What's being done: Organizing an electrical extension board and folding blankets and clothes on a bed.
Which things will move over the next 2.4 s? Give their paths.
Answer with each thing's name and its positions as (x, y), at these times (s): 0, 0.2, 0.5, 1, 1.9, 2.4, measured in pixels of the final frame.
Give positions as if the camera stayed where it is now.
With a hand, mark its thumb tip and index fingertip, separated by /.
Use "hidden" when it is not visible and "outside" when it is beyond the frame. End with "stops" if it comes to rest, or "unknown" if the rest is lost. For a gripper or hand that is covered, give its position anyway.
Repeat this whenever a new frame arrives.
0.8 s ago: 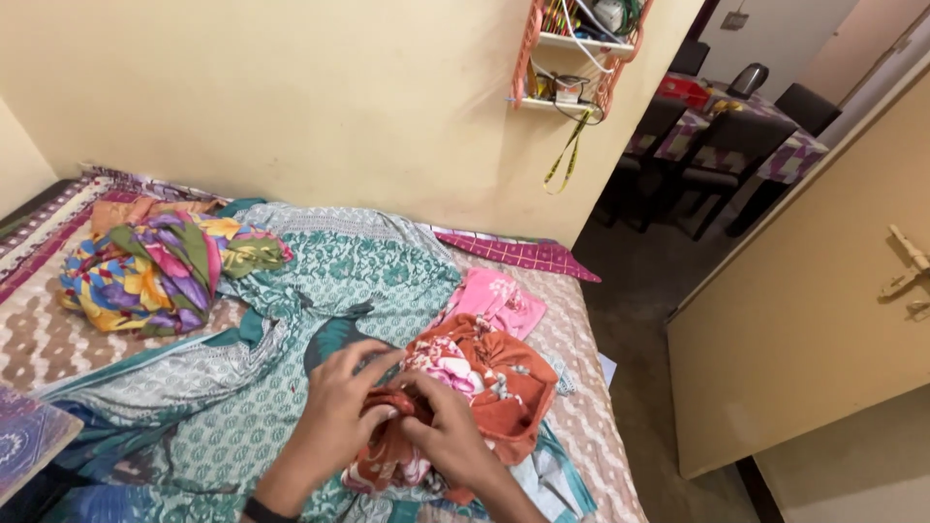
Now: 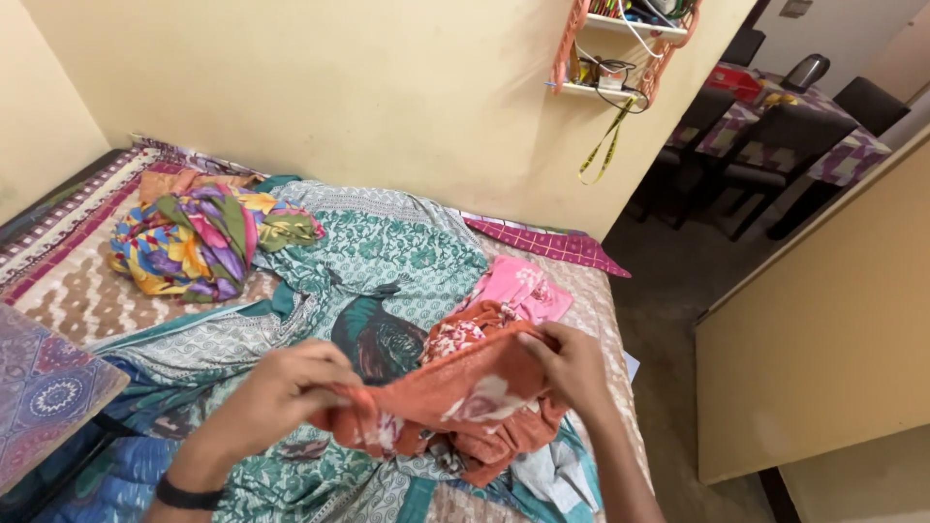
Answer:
orange floral garment: (458, 389) (480, 384) (488, 381) (475, 381) (479, 378) (474, 387)
left hand: (349, 397)/(361, 389) (388, 425)/(409, 422) (413, 427)/(431, 425) (393, 407)/(414, 395) (396, 426)/(415, 412) (370, 444)/(420, 404)
right hand: (518, 342)/(521, 345) (449, 361)/(450, 366) (423, 377)/(417, 383) (435, 407)/(434, 391) (428, 410)/(424, 422) (480, 426)/(472, 426)

